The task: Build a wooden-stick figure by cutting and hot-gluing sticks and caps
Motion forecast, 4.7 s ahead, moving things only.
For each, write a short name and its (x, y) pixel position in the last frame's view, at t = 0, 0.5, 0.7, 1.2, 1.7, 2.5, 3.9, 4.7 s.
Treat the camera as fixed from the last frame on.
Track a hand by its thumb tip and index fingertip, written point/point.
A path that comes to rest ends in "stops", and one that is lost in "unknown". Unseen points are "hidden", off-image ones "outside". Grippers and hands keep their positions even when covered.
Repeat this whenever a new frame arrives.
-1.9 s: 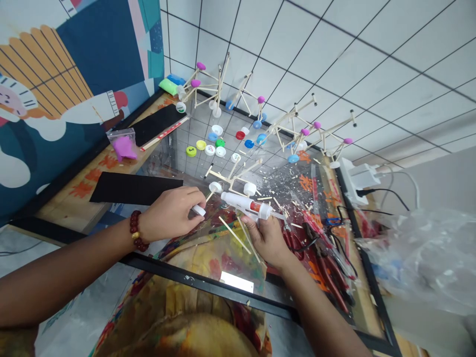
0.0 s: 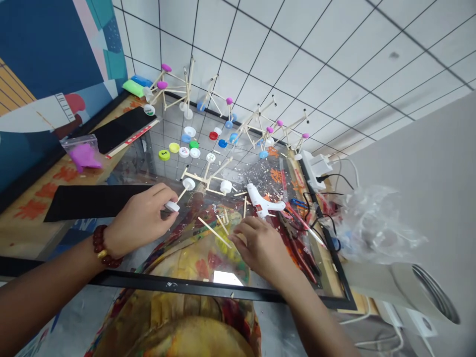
thin wooden stick: (224, 227) (207, 202) (199, 198) (196, 196) (201, 199) stops
right hand: (235, 232)/(236, 235) (218, 211)/(217, 215) (209, 205)/(206, 208) (205, 202)/(204, 206) (207, 203)/(206, 199) (207, 206)/(200, 204) (245, 211)/(242, 209) (273, 211)/(264, 196)

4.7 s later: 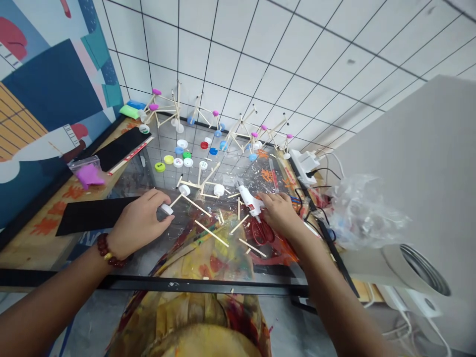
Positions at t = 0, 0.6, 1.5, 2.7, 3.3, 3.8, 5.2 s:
white hot glue gun: (251, 202) (234, 208) (198, 206) (199, 209) (248, 213) (261, 207) (264, 208)
thin wooden stick: (212, 233) (212, 233) (212, 233) (212, 233) (212, 233) (212, 233) (184, 211)
right hand: (267, 209)/(257, 196) (235, 222)/(230, 225) (198, 218)/(190, 214) (198, 220)/(193, 217) (251, 228)/(245, 208) (274, 213)/(269, 202) (190, 214)/(190, 218)

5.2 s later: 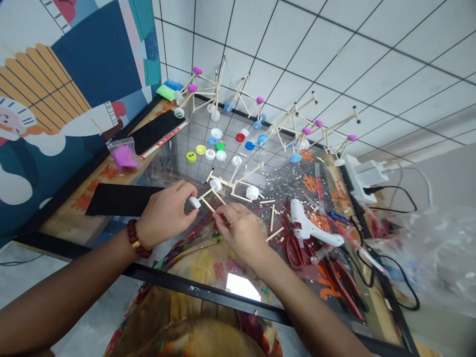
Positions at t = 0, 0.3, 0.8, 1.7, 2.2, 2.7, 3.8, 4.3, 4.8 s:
white hot glue gun: (305, 224) (305, 224) (305, 224) (305, 224) (305, 224) (305, 224) (305, 224) (299, 217) hidden
left hand: (193, 207)/(193, 199) (192, 207)/(193, 198) (193, 206)/(193, 198) (193, 206)/(192, 198) (194, 206)/(193, 197) (198, 203)/(199, 182) (160, 197)/(144, 173) (155, 188)/(148, 168) (150, 243)/(155, 237)
right hand: (218, 214)/(216, 218) (218, 214)/(217, 218) (246, 209)/(238, 207) (232, 224)/(229, 220) (233, 223)/(229, 221) (259, 211)/(254, 207) (337, 230)/(326, 222) (314, 231)/(310, 215) unknown

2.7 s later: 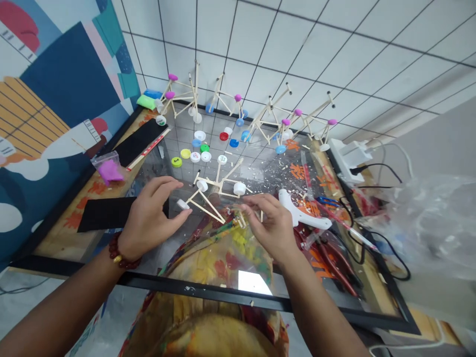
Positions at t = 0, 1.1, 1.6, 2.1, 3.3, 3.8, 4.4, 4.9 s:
white hot glue gun: (294, 210) (294, 210) (287, 207) hidden (231, 201) stops
long red and white stick packet: (149, 148) (149, 148) (149, 148) (149, 148) (149, 148) (149, 148) (136, 166) (141, 168)
left hand: (185, 207)/(182, 187) (146, 206)/(124, 187) (140, 199)/(127, 181) (143, 252)/(145, 245) (148, 246)/(145, 234) (129, 220)/(125, 202) (161, 117)/(158, 107) (163, 131)/(162, 121)
right hand: (244, 207)/(240, 204) (319, 215)/(309, 209) (303, 218)/(298, 204) unknown

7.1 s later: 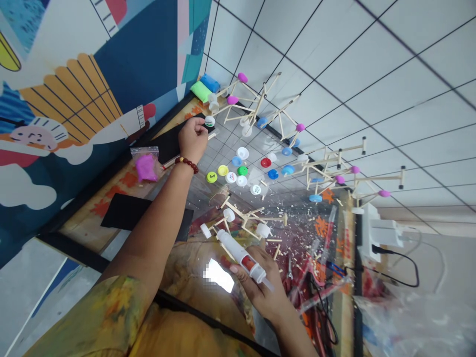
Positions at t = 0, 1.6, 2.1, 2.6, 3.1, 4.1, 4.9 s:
white hot glue gun: (242, 256) (347, 273) (300, 224) (313, 232) stops
T-shaped stick fork with white cap wheel: (245, 217) (245, 217) (245, 217) (247, 215) (255, 211) (282, 213) (303, 227)
long red and white stick packet: (170, 164) (206, 133) (217, 138) (209, 142) (209, 140) (192, 149) (192, 149)
left hand: (203, 132)/(206, 123) (203, 128)/(204, 120) (224, 149)/(223, 135) (213, 165)/(212, 153) (213, 165)/(212, 154) (242, 205)/(252, 198) (328, 251)/(332, 237)
right hand: (235, 263)/(244, 272) (323, 276)/(316, 263) (294, 232)/(305, 231) (253, 237)/(255, 239) (259, 231)/(259, 237) (288, 236)/(283, 238) (302, 265)/(293, 257)

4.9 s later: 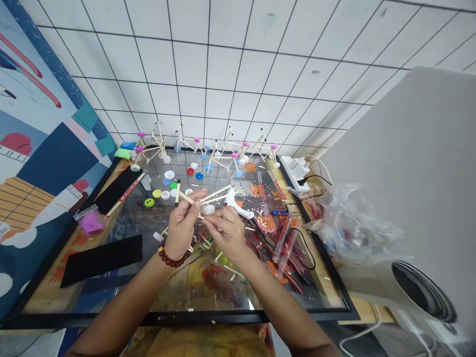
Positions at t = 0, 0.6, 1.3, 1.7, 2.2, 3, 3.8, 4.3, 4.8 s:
T-shaped stick fork with white cap wheel: (202, 199) (215, 212) (212, 209) (210, 208) (211, 207) (202, 197) (207, 199) stops
left hand: (199, 203)/(205, 195) (205, 216)/(213, 211) (202, 209)/(210, 204) (202, 207)/(210, 203) (204, 208)/(211, 204) (197, 194)/(200, 192) (201, 197)/(202, 190) stops
right hand: (206, 222)/(202, 221) (245, 210)/(242, 216) (239, 211)/(235, 212) (236, 215)/(234, 212) (235, 212)/(236, 210) (231, 207)/(225, 200) (222, 208)/(220, 200) (260, 187)/(253, 178) (283, 213)/(284, 207)

